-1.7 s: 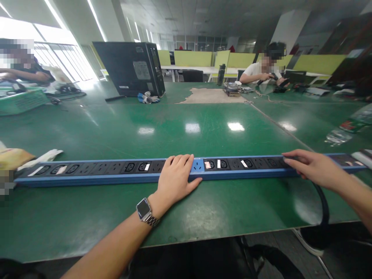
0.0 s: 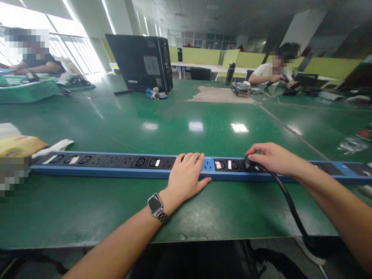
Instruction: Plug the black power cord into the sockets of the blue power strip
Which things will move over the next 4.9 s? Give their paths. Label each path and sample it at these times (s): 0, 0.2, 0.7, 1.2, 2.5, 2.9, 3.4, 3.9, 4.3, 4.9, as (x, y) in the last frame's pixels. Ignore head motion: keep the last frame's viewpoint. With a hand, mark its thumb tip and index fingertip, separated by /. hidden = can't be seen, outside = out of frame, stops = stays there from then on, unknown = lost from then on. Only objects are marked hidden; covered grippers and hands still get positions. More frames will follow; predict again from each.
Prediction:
black power cord with plug: (285, 191) (290, 194) (272, 201) (268, 200) (267, 190) (182, 206) (208, 207) (215, 207) (180, 203) (151, 213)
left hand: (210, 178)/(206, 156) (210, 178)/(206, 156) (210, 177)/(207, 157) (213, 179)/(211, 156) (248, 148)/(251, 135) (194, 151)/(193, 143) (207, 166)/(210, 157) (207, 170)/(211, 160) (182, 145)/(177, 136) (167, 165)/(168, 155)
right hand: (249, 157)/(246, 160) (249, 157)/(248, 161) (245, 160)/(244, 162) (257, 146)/(255, 156) (259, 148)/(262, 159) stops

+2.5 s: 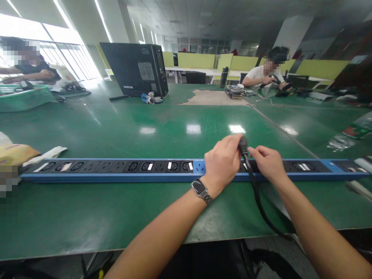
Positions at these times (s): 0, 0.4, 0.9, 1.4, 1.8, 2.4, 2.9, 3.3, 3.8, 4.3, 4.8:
black power cord with plug: (256, 190) (174, 209) (200, 209) (207, 209) (170, 206) (143, 217) (143, 216) (197, 209) (206, 208) (257, 199) (255, 198)
left hand: (236, 149)/(239, 136) (185, 154)/(185, 146) (199, 169)/(201, 159) (198, 172)/(202, 162) (173, 149)/(168, 141) (159, 169)/(160, 159) (158, 163)/(155, 151) (200, 166)/(201, 157) (198, 170)/(203, 161) (240, 166)/(241, 158) (240, 165)/(242, 158)

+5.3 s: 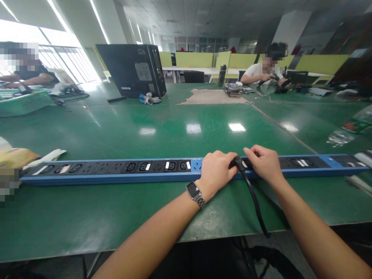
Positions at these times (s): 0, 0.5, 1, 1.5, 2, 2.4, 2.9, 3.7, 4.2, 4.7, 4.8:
black power cord with plug: (254, 197) (255, 197) (255, 198) (311, 185) (328, 192) (323, 193) (321, 201) (276, 194) (258, 198) (258, 191) (249, 186)
left hand: (237, 167)/(236, 158) (239, 173)/(241, 159) (238, 179)/(229, 156) (227, 180)/(217, 155) (224, 188)/(222, 161) (224, 187)/(221, 160) (224, 184)/(222, 161) (224, 184)/(221, 161) (225, 183)/(221, 161) (254, 158)/(249, 149) (248, 141)/(242, 130)
right hand: (244, 149)/(250, 160) (243, 150)/(248, 160) (229, 160)/(234, 162) (280, 131)/(282, 133) (280, 154)/(290, 158) (279, 153)/(289, 159) (277, 158)/(285, 161) (236, 152)/(246, 162) (229, 153)/(239, 161) unknown

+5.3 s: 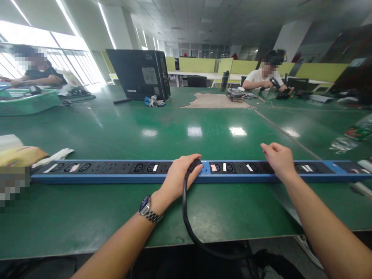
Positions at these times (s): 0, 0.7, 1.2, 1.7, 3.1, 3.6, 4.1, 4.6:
black power cord with plug: (185, 211) (202, 209) (196, 209) (201, 208) (209, 210) (211, 202) (113, 208) (137, 216)
left hand: (202, 167)/(203, 159) (209, 168)/(209, 159) (204, 170)/(206, 158) (205, 168)/(207, 161) (211, 187)/(212, 158) (204, 159)/(207, 150) (147, 154)/(140, 142) (161, 169)/(160, 162)

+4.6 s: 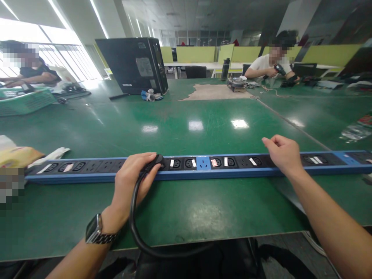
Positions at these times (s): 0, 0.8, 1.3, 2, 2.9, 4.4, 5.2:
black power cord with plug: (133, 217) (139, 214) (206, 204) (214, 207) (214, 207) (275, 201) hidden
left hand: (157, 167)/(156, 159) (152, 162)/(150, 151) (203, 162)/(205, 155) (201, 168)/(209, 161) (202, 173)/(200, 160) (205, 175)/(200, 158) (205, 175)/(200, 158)
right hand: (264, 140)/(271, 150) (262, 140)/(269, 150) (263, 139)/(271, 150) (263, 140)/(270, 150) (200, 162)/(205, 153) (249, 164)/(244, 156) unknown

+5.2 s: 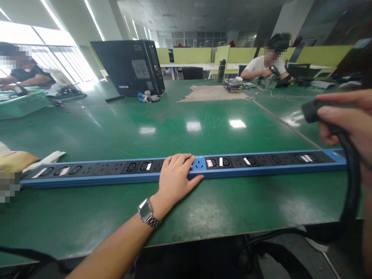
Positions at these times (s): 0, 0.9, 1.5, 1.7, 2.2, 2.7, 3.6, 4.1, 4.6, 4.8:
black power cord with plug: hidden (336, 204) (333, 200) (358, 182) (279, 195) (275, 198) (269, 205) (246, 200) (226, 203) (216, 207)
left hand: (202, 175)/(196, 158) (201, 174)/(197, 159) (189, 172)/(179, 156) (189, 172)/(179, 156) (190, 172)/(180, 157) (190, 172)/(179, 157) (191, 177)/(177, 161) stops

